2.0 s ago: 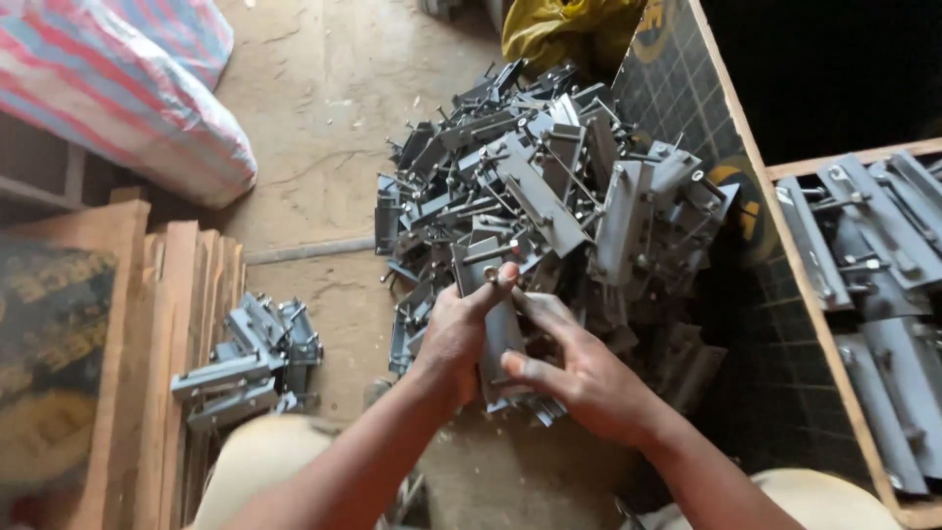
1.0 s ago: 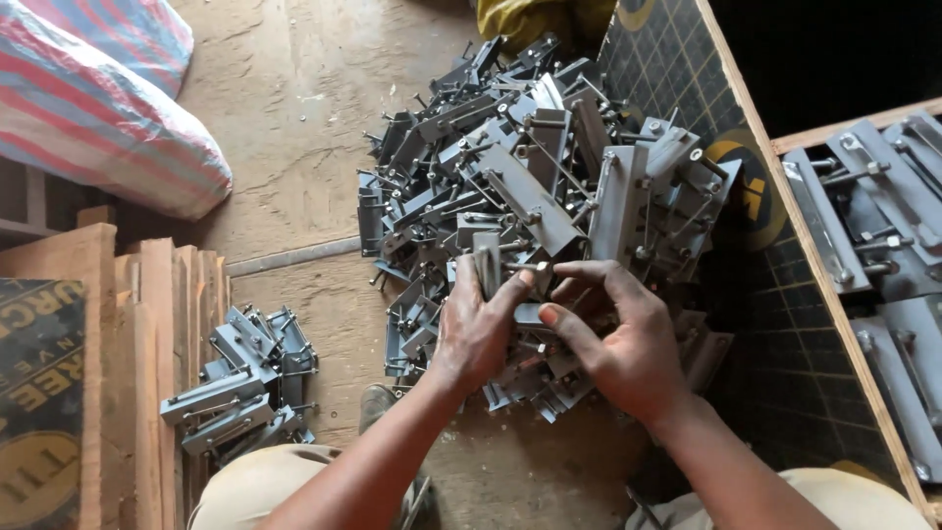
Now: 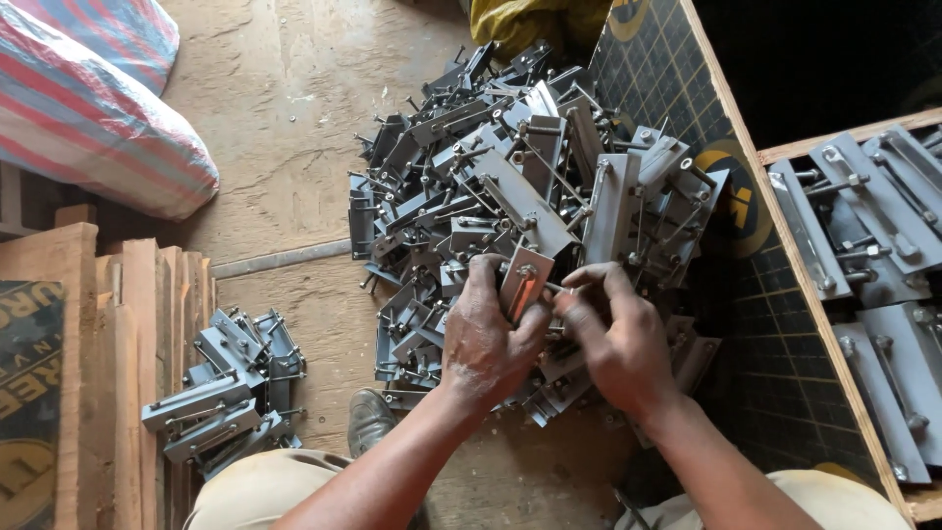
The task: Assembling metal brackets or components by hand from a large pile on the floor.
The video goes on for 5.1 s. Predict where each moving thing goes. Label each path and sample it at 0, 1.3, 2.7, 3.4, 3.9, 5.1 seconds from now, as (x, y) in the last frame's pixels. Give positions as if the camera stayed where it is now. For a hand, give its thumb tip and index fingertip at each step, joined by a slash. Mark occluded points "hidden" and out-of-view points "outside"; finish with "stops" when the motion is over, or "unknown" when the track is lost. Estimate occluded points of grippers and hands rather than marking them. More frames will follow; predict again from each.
grey metal bracket with bolts: (523, 291) (534, 292) (487, 274) (493, 277) (482, 272) (521, 336)
left hand: (543, 298)/(510, 268) (550, 301)/(519, 263) (515, 255)/(485, 255) (522, 260)/(487, 260) (508, 251)/(483, 256) (521, 262)/(532, 314)
right hand: (571, 285)/(563, 296) (582, 279)/(562, 307) (524, 333)/(529, 333) (533, 329)/(539, 329) (517, 336)/(530, 332) (558, 293)/(559, 296)

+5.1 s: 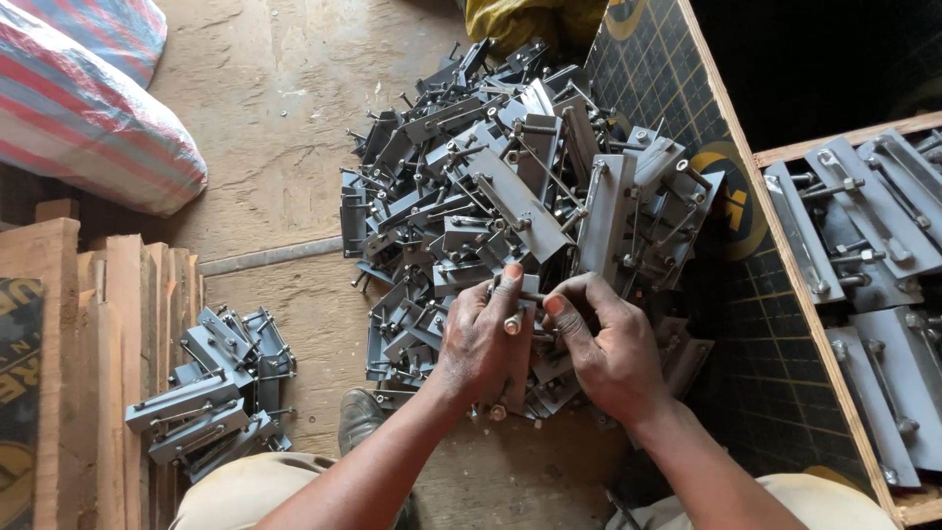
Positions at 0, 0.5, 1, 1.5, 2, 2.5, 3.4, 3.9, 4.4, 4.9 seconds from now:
grey metal bracket with bolts: (514, 342) (510, 339) (519, 343) (520, 343) (521, 344) (480, 324) (474, 313) stops
left hand: (515, 265)/(525, 318) (521, 265)/(525, 315) (531, 271)/(528, 324) (533, 268)/(532, 319) (537, 271)/(537, 324) (446, 235)/(481, 278) (432, 225)/(479, 264) (438, 227)/(483, 266) stops
right hand: (552, 298)/(552, 301) (547, 303)/(552, 301) (570, 288)/(555, 322) (554, 297)/(554, 315) (562, 294)/(555, 313) (514, 377)/(515, 361) (508, 361)/(530, 369) (508, 363)/(523, 362) (510, 351)/(537, 376) (503, 375)/(528, 355)

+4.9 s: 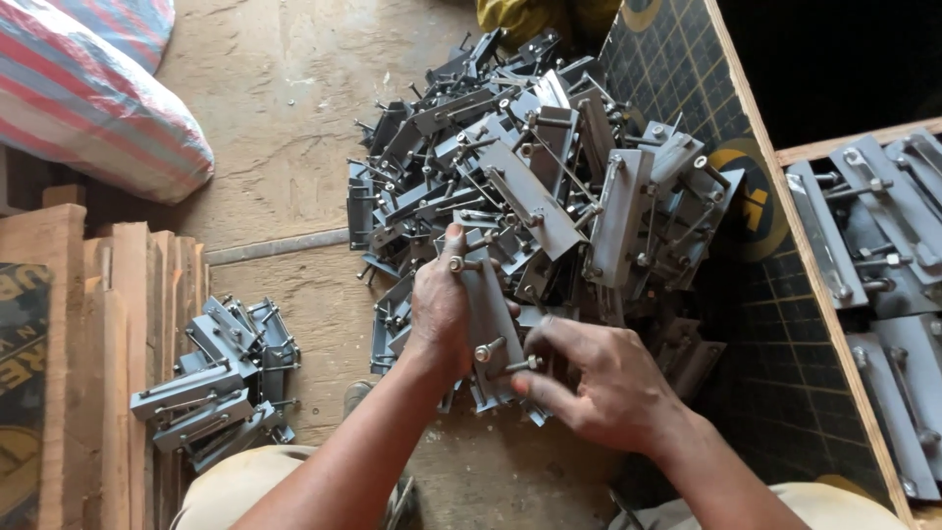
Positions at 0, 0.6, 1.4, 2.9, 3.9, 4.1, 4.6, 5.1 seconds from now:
grey metal bracket with bolts: (489, 317) (501, 318) (526, 351) (284, 318) (202, 357) (193, 326) (295, 292) (295, 292)
grey metal bracket with bolts: (528, 199) (528, 199) (528, 199) (528, 199) (528, 199) (528, 199) (528, 199) (621, 188)
left hand: (452, 223)/(496, 265) (476, 231)/(504, 276) (539, 275)/(534, 328) (164, 328)/(225, 313) (175, 360)/(160, 356) (201, 322)/(181, 322) (407, 240)/(423, 243) (473, 237)/(491, 256)
right hand: (513, 379)/(539, 359) (536, 327)/(548, 325) (563, 289)/(570, 333) (250, 358)/(248, 295) (209, 388)/(224, 375) (310, 389)/(318, 385) (521, 249)/(551, 190) (611, 225)/(643, 206)

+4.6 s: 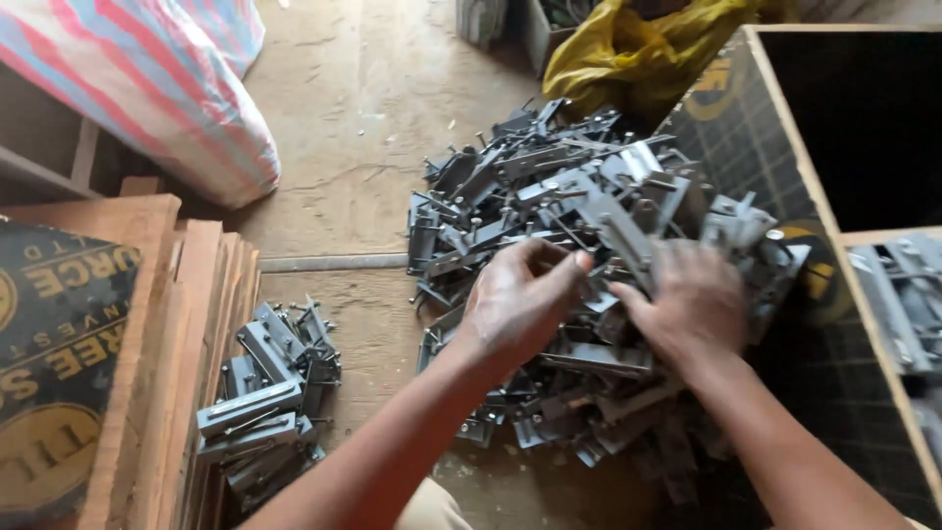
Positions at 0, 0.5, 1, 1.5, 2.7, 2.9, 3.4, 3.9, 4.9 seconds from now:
grey metal bracket with bolts: (624, 240) (701, 244) (647, 309) (612, 318) (586, 314) (595, 316) (599, 317) (599, 318) (607, 319)
left hand: (583, 258)/(571, 265) (611, 265)/(611, 285) (683, 303)/(669, 275) (656, 307)/(643, 287) (639, 309)/(612, 284) (651, 313)/(622, 286) (650, 314)/(627, 285) (657, 318)/(630, 289) (662, 319)/(636, 287)
right hand: (619, 285)/(655, 236) (728, 270)/(753, 257) (681, 326)/(646, 339) (639, 335)/(624, 356) (674, 306)/(667, 307) (681, 297)/(657, 334) (680, 296)/(658, 336) (675, 303)/(660, 321) (680, 296)/(657, 345)

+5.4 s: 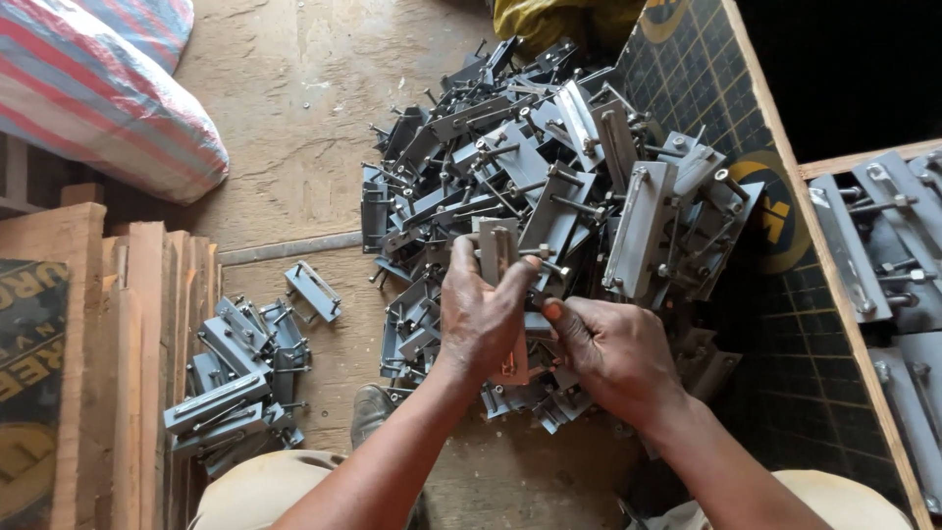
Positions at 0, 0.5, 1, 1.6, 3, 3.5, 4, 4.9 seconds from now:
grey metal bracket with bolts: (503, 299) (497, 295) (503, 298) (503, 297) (546, 324) (538, 333) (549, 322) (545, 326)
left hand: (537, 260)/(505, 257) (535, 256)/(504, 251) (537, 256)/(506, 251) (526, 254)/(499, 248) (556, 262)/(562, 297) (550, 262)/(549, 299) (562, 271)/(555, 295) (560, 267)/(554, 290)
right hand: (550, 303)/(567, 344) (535, 318)/(550, 315) (543, 312)/(561, 340) (555, 296)/(562, 358) (587, 274)/(582, 290) (561, 293)/(575, 285) (583, 278)/(575, 302) (564, 284)/(570, 315)

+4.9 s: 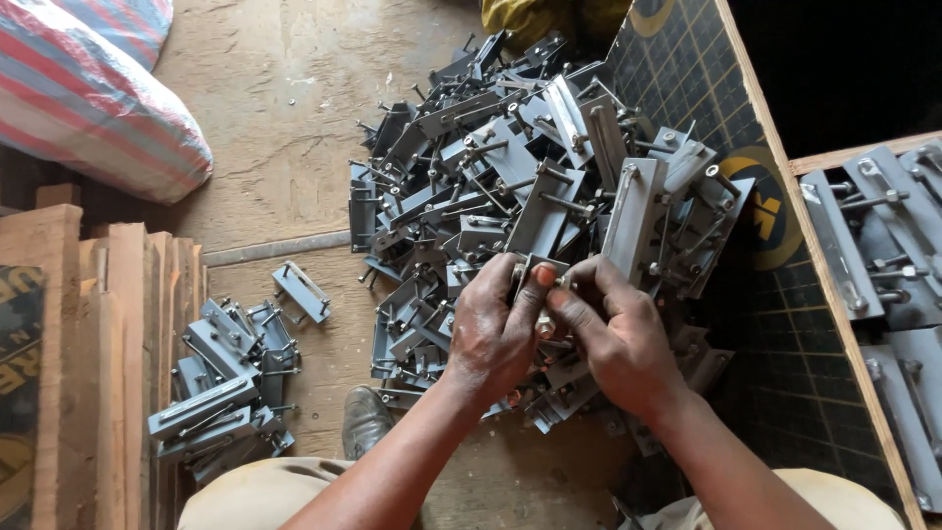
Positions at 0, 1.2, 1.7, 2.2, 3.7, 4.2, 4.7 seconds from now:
grey metal bracket with bolts: (533, 327) (481, 291) (483, 291) (481, 290) (490, 295) (393, 282) (251, 300)
left hand: (547, 266)/(542, 290) (446, 223)/(470, 252) (442, 223)/(468, 253) (436, 221)/(463, 248) (431, 219)/(481, 235) (334, 237)/(349, 256) (241, 313)/(225, 306)
right hand: (552, 283)/(558, 315) (521, 327)/(512, 345) (514, 348)/(530, 337) (513, 350)/(531, 342) (536, 297)/(534, 320) (435, 301)/(433, 272) (263, 312)/(272, 294)

